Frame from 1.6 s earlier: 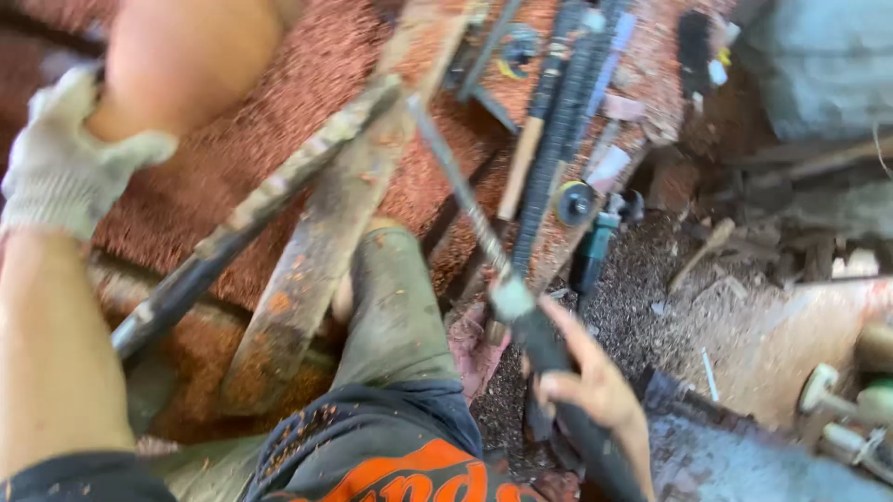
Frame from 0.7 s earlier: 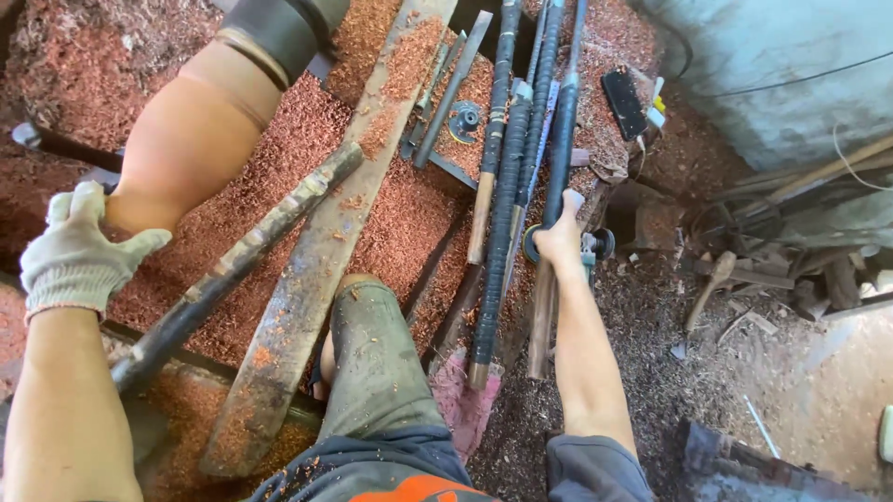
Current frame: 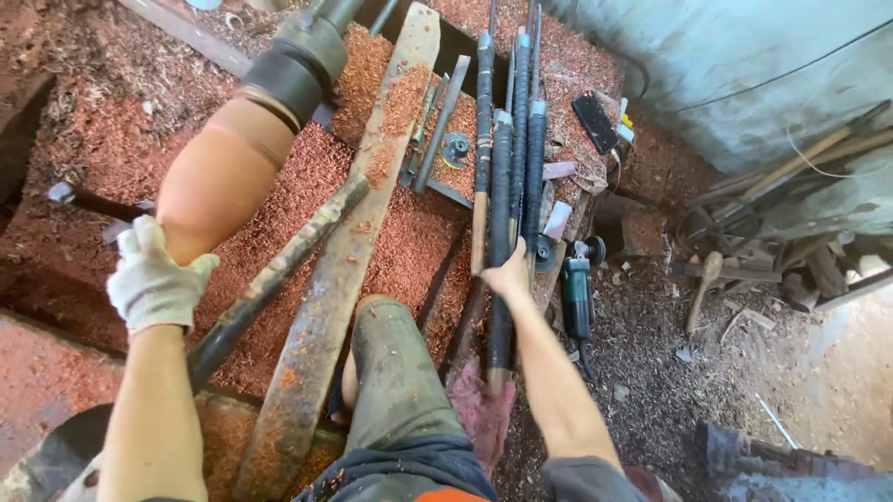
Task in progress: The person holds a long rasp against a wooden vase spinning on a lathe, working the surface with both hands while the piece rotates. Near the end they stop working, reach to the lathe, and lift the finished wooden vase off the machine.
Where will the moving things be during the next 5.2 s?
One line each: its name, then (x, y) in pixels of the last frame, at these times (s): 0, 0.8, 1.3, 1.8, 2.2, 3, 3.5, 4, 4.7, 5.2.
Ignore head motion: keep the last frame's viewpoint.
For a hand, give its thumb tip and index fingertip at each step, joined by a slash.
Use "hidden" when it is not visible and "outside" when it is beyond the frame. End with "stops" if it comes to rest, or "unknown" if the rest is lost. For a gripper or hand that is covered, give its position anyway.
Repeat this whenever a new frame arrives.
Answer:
long rebar turning tool with black-wrapped handle: (501, 209) (641, 304) (459, 307) (461, 280) (374, 283) (380, 271) (378, 273) (374, 279) (367, 301) (357, 322)
notched metal tool rest bar: (251, 304) (251, 304) (239, 354) (244, 386) stops
left hand: (220, 264)/(146, 222) (224, 239)/(170, 218) (297, 331)/(228, 326) (295, 283)/(306, 251) (298, 266)/(279, 241) (295, 262)/(269, 252) (290, 258)/(267, 251) (290, 259)/(270, 252) (298, 255)/(284, 249) (294, 257)/(279, 248)
right hand: (488, 274)/(520, 235) (670, 376)/(628, 339) (527, 334)/(491, 274) (541, 300)/(491, 250) (514, 287)/(449, 229) (519, 262)/(458, 214) (520, 264)/(455, 217) (509, 277)/(453, 226) (484, 309)/(439, 252) (481, 340)/(443, 274)

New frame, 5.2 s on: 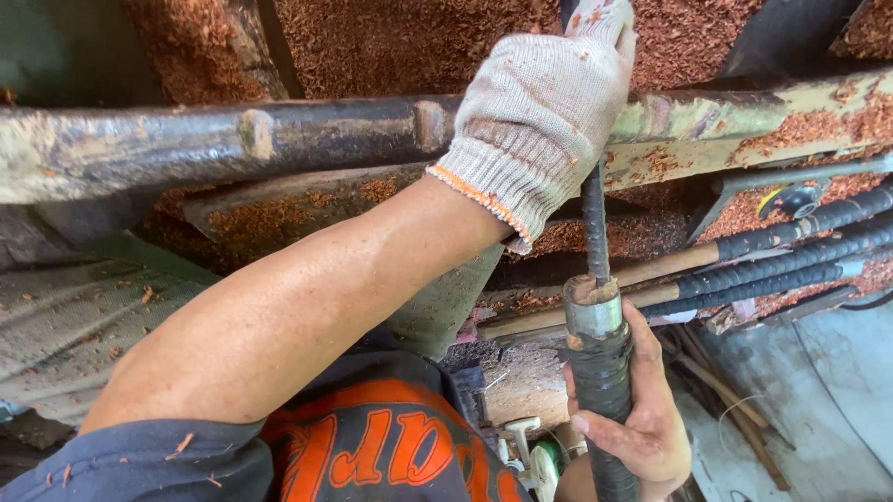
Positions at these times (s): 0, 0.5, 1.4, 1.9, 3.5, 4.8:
long rebar turning tool with black-wrapped handle: (599, 343) (572, 352) (617, 338) (661, 333) (579, 370) (553, 355)
left hand: (607, 63)/(619, 16) (594, 84)/(620, 30) (630, 41)/(608, 33) (616, 44)/(598, 13) (636, 68)/(622, 72) outside
right hand: (579, 422)/(624, 309) (546, 432)/(600, 320) (597, 403)/(640, 295) (647, 397)/(692, 288) (551, 448)/(604, 333) (568, 430)/(581, 337)

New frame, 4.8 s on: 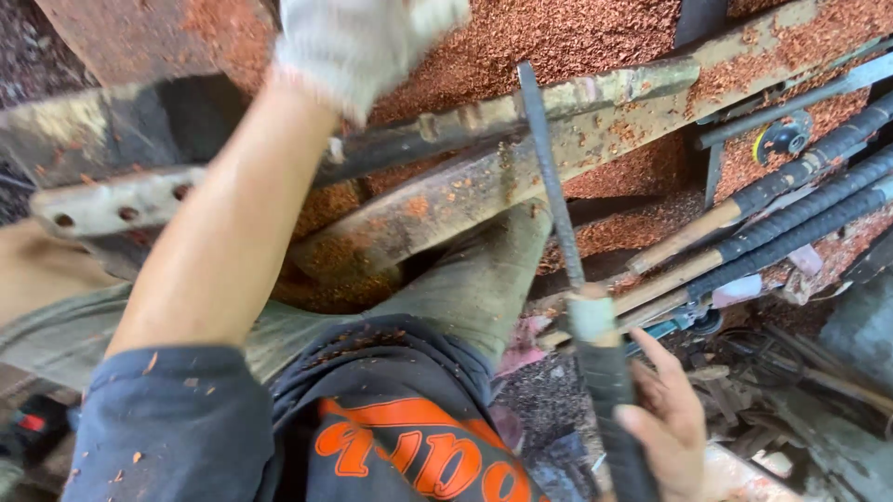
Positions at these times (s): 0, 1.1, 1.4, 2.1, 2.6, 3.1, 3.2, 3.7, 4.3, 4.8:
long rebar turning tool with black-wrapped handle: (600, 356) (484, 354) (481, 351) (486, 348) (491, 345) (487, 339) (487, 341) (492, 342) (479, 367) (474, 374)
left hand: (472, 52)/outside (479, 151)/(473, 139) (454, 187)/(475, 148) (455, 190)/(466, 163) (461, 189)/(470, 162) (455, 193)/(464, 164) (455, 193)/(463, 166) (460, 198)/(467, 168) (489, 181)/(477, 132) (482, 189)/(492, 144)
right hand: (621, 420)/(633, 335) (471, 435)/(506, 348) (451, 443)/(509, 348) (461, 438)/(515, 346) (470, 434)/(520, 344) (467, 430)/(516, 340) (466, 430)/(516, 341) (473, 428)/(520, 341) (473, 453)/(496, 362) (438, 472)/(494, 383)

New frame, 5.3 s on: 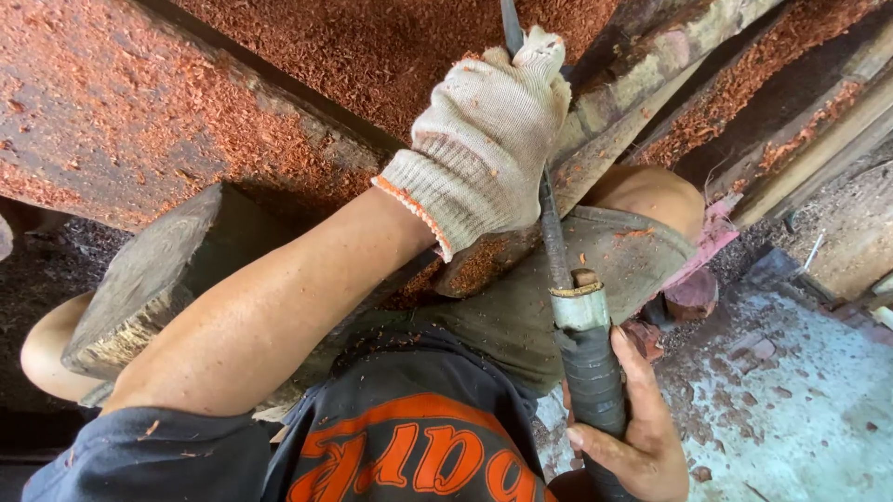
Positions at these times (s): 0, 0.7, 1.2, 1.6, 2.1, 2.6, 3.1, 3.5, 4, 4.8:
left hand: (550, 110)/(543, 67) (527, 148)/(526, 83) (530, 129)/(528, 79) (524, 151)/(530, 73) (529, 140)/(532, 76) (525, 152)/(527, 85) (523, 151)/(523, 88) (526, 164)/(527, 91) (524, 160)/(525, 96) (510, 164)/(515, 102)
right hand: (571, 437)/(616, 336) (584, 438)/(625, 330) (580, 440)/(620, 331) (568, 438)/(617, 333) (575, 441)/(619, 334) (598, 447)/(623, 324) (601, 439)/(619, 319) (609, 437)/(621, 314) (601, 442)/(616, 320) (587, 444)/(611, 325)

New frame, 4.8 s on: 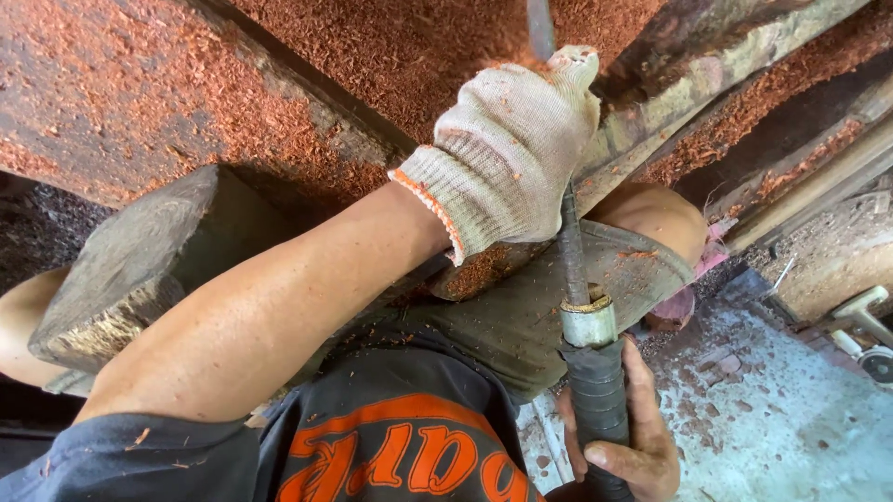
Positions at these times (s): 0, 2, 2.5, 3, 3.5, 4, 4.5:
long rebar turning tool with black-wrapped handle: (593, 360) (743, 305) outside (771, 319) (818, 279) (804, 266) (771, 272)
notched metal tool rest bar: (458, 230) (458, 230) (416, 146) (451, 192) stops
left hand: (552, 167)/(570, 103) outside (442, 196)/(342, 149) (610, 90)/(725, 12) (645, 32)/outside (646, 32)/outside outside
right hand: (598, 455)/(627, 337) (777, 391)/(762, 303) (892, 436)/outside (765, 387)/(813, 300) (813, 366)/(851, 217) (808, 343)/(832, 208) (764, 352)/(803, 214)

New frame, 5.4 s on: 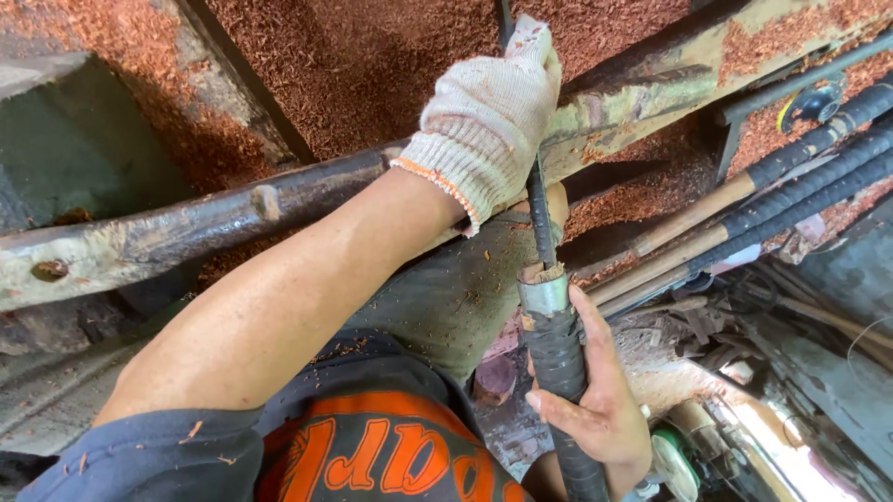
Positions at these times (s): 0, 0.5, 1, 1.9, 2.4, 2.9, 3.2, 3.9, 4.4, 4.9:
long rebar turning tool with black-wrapped handle: (550, 328) (568, 314) (595, 306) (611, 309) (588, 316) (569, 329) (554, 332) (604, 326) (623, 304) (623, 278)
left hand: (551, 62)/(531, 61) (536, 25)/(522, 58) (523, 66)/(501, 29) (528, 77)/(515, 52) (541, 69)/(525, 57) (550, 109)/(541, 76) (540, 145)/(543, 94) unknown
right hand: (532, 399)/(574, 290) (555, 382)/(587, 277) (591, 365)/(615, 267) (610, 371)/(629, 266) (581, 385)/(608, 276) (552, 406)/(589, 297) (533, 412)/(576, 304) (602, 395)/(619, 294) (642, 372)/(644, 271) (648, 349)/(648, 255)

